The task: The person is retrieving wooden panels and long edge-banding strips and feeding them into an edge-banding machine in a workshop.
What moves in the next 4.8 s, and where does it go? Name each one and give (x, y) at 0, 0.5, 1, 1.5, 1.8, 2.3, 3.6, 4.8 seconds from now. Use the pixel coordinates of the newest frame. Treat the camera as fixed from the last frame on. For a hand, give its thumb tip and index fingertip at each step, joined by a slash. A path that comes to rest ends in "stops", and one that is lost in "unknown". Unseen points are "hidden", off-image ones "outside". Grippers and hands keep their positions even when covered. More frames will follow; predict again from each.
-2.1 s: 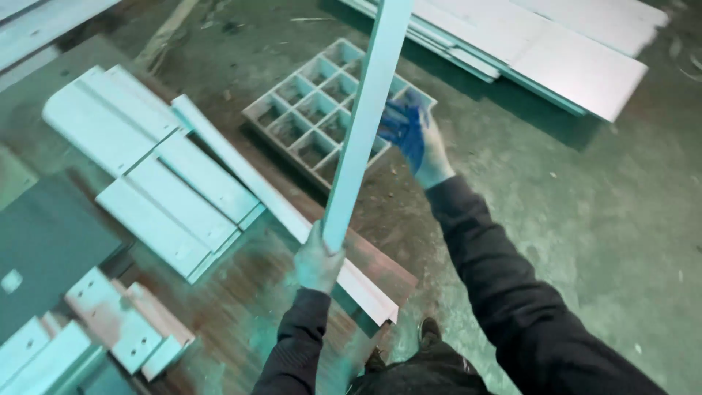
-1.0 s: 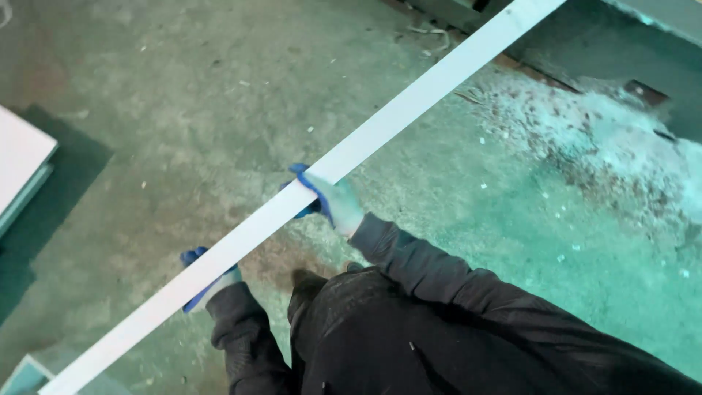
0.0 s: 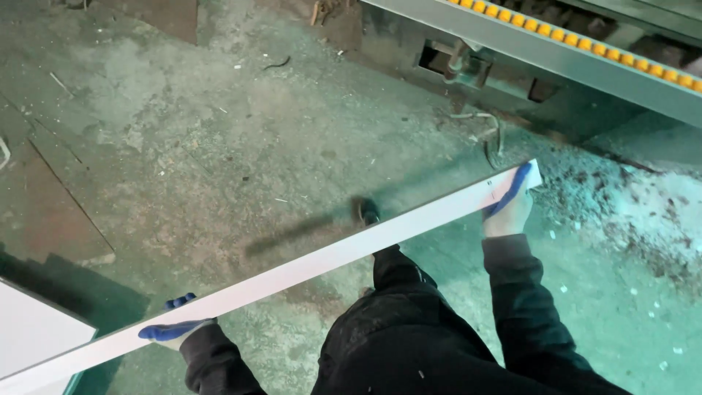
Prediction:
long narrow white board: (236, 296) (197, 117) outside outside outside outside outside outside
left hand: (139, 337)/(168, 311) (105, 206)/(128, 187) (5, 17)/(34, 13) outside outside outside outside outside
right hand: (516, 176)/(498, 179) outside outside outside outside outside outside outside

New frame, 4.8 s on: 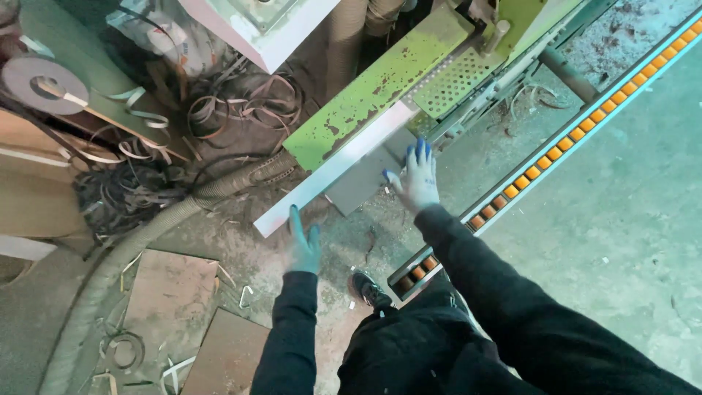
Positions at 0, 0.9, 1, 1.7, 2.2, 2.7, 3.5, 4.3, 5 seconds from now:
left hand: (315, 229)/(297, 208) (481, 254)/(490, 217) (489, 244)/(499, 207) (593, 149)/(611, 118) (638, 105)/(646, 93) (673, 60)/(688, 51) outside outside outside
right hand: (385, 174)/(412, 145) (561, 236)/(568, 221) (572, 244)/(576, 231) (642, 199)/(635, 199) (690, 138)/(681, 140) outside outside outside outside

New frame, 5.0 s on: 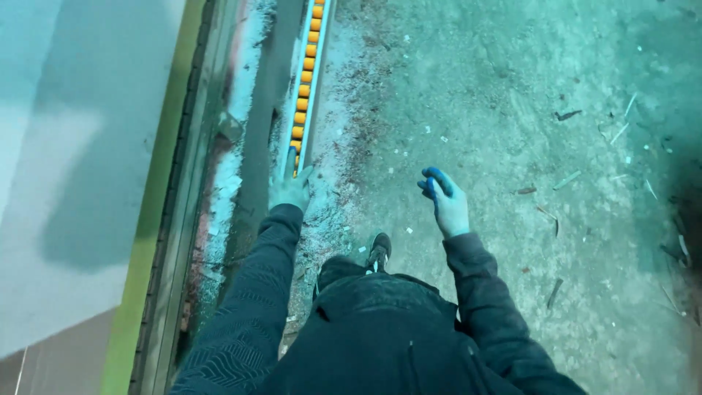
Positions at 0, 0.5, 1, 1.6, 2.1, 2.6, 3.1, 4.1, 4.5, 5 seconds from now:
left hand: (306, 182)/(311, 168) (317, 85)/(322, 76) (327, 11)/(332, 4) outside outside outside outside outside outside outside
right hand: (427, 178)/(429, 166) (452, 84)/(451, 80) outside outside outside outside outside outside outside outside

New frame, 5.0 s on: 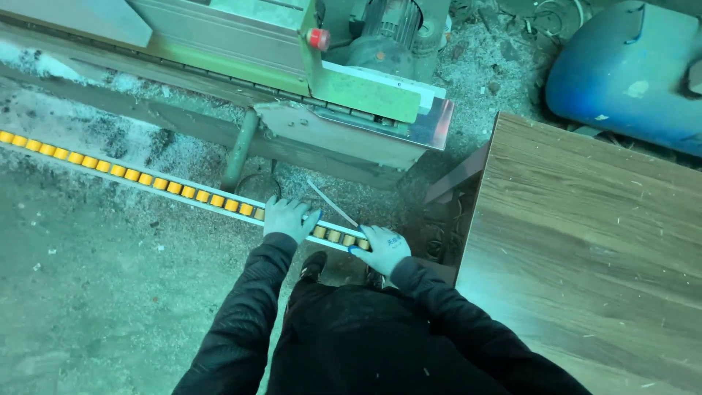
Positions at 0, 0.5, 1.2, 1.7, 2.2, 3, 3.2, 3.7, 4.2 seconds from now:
long narrow white board: (400, 83) (400, 83) (427, 96) (429, 95) (453, 102) (527, 116) (537, 122) (570, 212) (259, 295)
left hand: (320, 213)/(310, 206) (330, 217)/(324, 214) (358, 227)/(349, 220) (307, 199)/(300, 197) (302, 199)/(297, 196) (324, 210)/(320, 201) (323, 211)/(318, 203) (332, 219)/(325, 205) (176, 301)/(192, 297)
right hand: (353, 250)/(360, 226) (349, 251)/(357, 230) (500, 139)/(510, 126) (506, 137)/(518, 120) (494, 123)/(504, 103) (453, 114)/(466, 83) (483, 122)/(492, 93) (515, 209)/(523, 182) (248, 344)/(244, 298)

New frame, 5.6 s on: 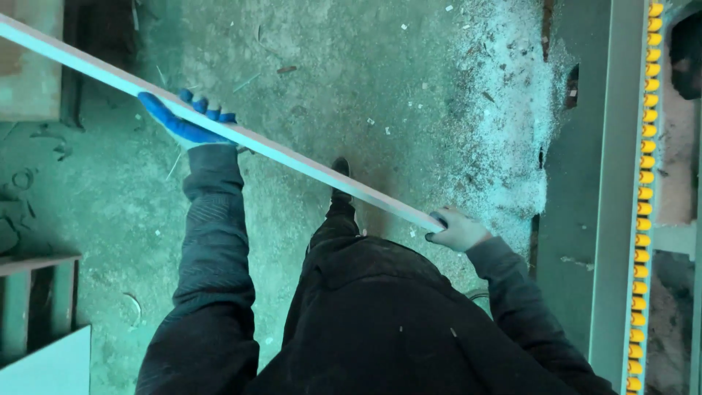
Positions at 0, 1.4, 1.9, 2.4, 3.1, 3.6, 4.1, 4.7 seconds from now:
long narrow white board: (208, 123) outside outside outside outside outside outside outside
left hand: (153, 98)/(189, 91) outside outside outside outside outside outside outside
right hand: (419, 236)/(427, 219) outside outside outside outside outside outside outside

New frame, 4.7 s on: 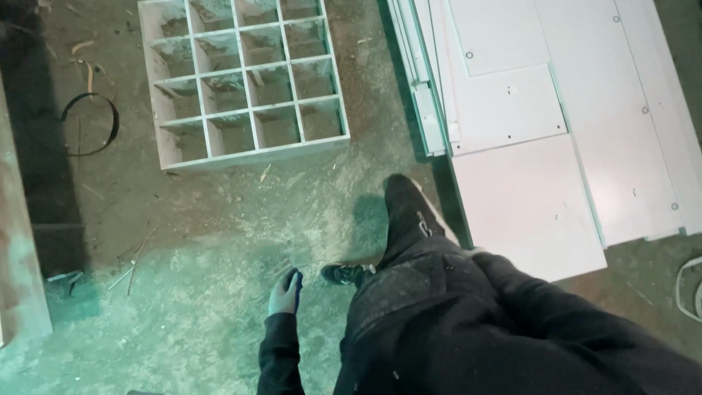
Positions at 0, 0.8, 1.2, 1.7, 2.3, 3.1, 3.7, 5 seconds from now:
long narrow white board: outside outside outside outside outside (60, 366) outside (295, 103)
left hand: (298, 271)/(295, 267) (171, 324)/(172, 312) (33, 349)/(27, 346) outside outside outside (87, 358)/(111, 331) (172, 167)/(161, 175)
right hand: (443, 245)/(458, 239) (263, 183)/(263, 172) (74, 285)/(74, 281) (26, 249)/(32, 238) (63, 334)/(85, 321) (54, 386)/(67, 376) outside/(218, 393) (277, 105)/(268, 116)

